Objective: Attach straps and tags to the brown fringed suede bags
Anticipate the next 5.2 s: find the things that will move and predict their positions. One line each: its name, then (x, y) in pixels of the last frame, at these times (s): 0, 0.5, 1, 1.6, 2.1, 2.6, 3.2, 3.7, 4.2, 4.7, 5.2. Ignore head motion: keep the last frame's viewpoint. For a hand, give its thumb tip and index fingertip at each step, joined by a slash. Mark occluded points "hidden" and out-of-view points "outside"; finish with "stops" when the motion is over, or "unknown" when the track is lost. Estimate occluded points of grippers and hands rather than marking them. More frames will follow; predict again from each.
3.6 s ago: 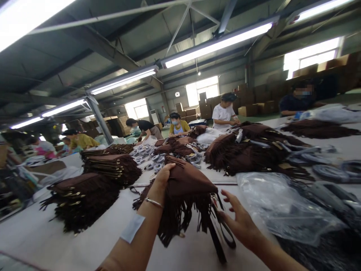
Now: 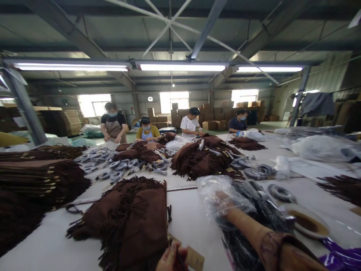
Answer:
brown fringed suede bag with straps and tags: hidden (143, 227) (141, 234) stops
small white wrapping tissue: hidden (226, 227) (182, 247) (186, 249) outside (189, 270) (179, 267) (181, 266) (177, 263) (177, 261) outside

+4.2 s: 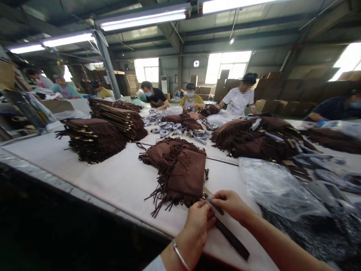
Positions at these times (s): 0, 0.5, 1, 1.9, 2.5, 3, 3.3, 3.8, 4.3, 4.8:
brown fringed suede bag with straps and tags: (185, 175) (185, 176) (186, 175) (187, 174) (187, 174) (187, 173) (187, 173) (186, 175) (189, 178) (211, 179)
small white wrapping tissue: (214, 205) (213, 203) (213, 211) (212, 209) (216, 206) (214, 204) (212, 204) (211, 204) (211, 217) (206, 218)
left hand: (212, 206)/(212, 201) (212, 205)/(212, 201) (210, 193)/(211, 198) (209, 197)/(210, 204) (207, 197)/(209, 200) (205, 198)/(207, 199) (204, 196)/(206, 200) (202, 197)/(205, 201) (184, 181)/(185, 183) (196, 179)/(191, 178)
right hand: (214, 202)/(212, 205) (208, 193)/(210, 198) (211, 196)/(214, 205) (211, 197)/(206, 199) (207, 191)/(206, 197) (205, 193)/(203, 194) (201, 191)/(203, 197) (200, 193)/(203, 196) (201, 203)/(204, 208) (197, 200)/(198, 206)

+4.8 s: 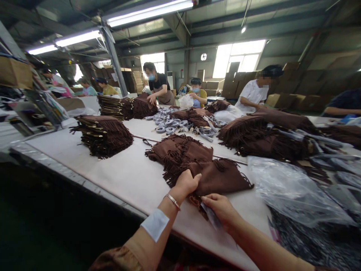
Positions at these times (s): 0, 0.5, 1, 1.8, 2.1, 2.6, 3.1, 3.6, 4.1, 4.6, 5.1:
small white wrapping tissue: (212, 217) (208, 214) (203, 208) (203, 208) (203, 209) (204, 208) (204, 210) (203, 210) (201, 211) (202, 212) (205, 216)
left hand: (201, 176)/(196, 176) (209, 203)/(209, 213) (202, 210)/(206, 212) (200, 210)/(204, 213) (200, 212)/(204, 215) (200, 211)/(204, 215) (200, 213)/(205, 214) (201, 210)/(204, 214) (200, 213)/(203, 216) (200, 213)/(204, 217) (206, 221)/(207, 221)
right hand: (202, 198)/(203, 203) (201, 194)/(205, 204) (208, 205)/(206, 211) (206, 207)/(208, 213) (205, 207)/(210, 214) (205, 201)/(210, 213) (210, 209)/(212, 218) (212, 204)/(209, 204) (208, 211)/(207, 219) (205, 208)/(206, 214) (209, 198)/(209, 203)

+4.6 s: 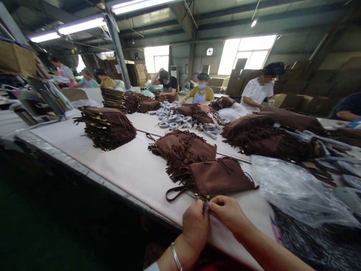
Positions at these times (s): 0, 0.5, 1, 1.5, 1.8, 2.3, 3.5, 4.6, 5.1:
small white wrapping tissue: (206, 207) (209, 211) (208, 209) (210, 217) (211, 216) (206, 209) (206, 209) hidden hidden
left hand: (203, 207)/(207, 211) (209, 215)/(211, 216) (214, 206)/(212, 210) (215, 209)/(214, 213) (214, 200)/(213, 206) (208, 206)/(209, 213) (210, 205)/(209, 215) unknown
right hand: (209, 203)/(210, 209) (214, 194)/(214, 198) (210, 194)/(215, 201) (211, 204)/(210, 209) (212, 199)/(212, 208) (214, 208)/(208, 209) (211, 208)/(211, 213) unknown

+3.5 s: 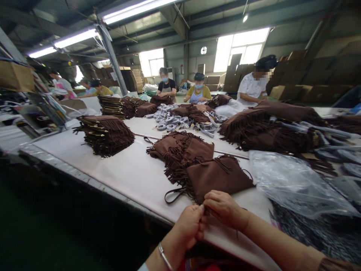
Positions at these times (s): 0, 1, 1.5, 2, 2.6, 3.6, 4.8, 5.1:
small white wrapping tissue: (202, 209) hidden hidden hidden (207, 203) (207, 207) (209, 210) (208, 205)

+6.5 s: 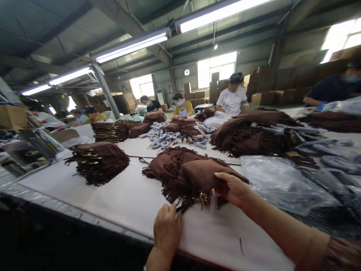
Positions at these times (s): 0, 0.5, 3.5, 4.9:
brown fringed suede bag with straps and tags: (206, 177) (198, 158) (205, 162) (206, 163)
small white wrapping tissue: (214, 199) (210, 182) (230, 178) (230, 178)
left hand: (176, 214)/(177, 206) (211, 191)/(209, 183) (225, 206)/(221, 205) (224, 207)/(225, 206)
right hand: (214, 175)/(214, 173) (210, 155)/(207, 153) (350, 246)/(345, 253) outside/(344, 257)

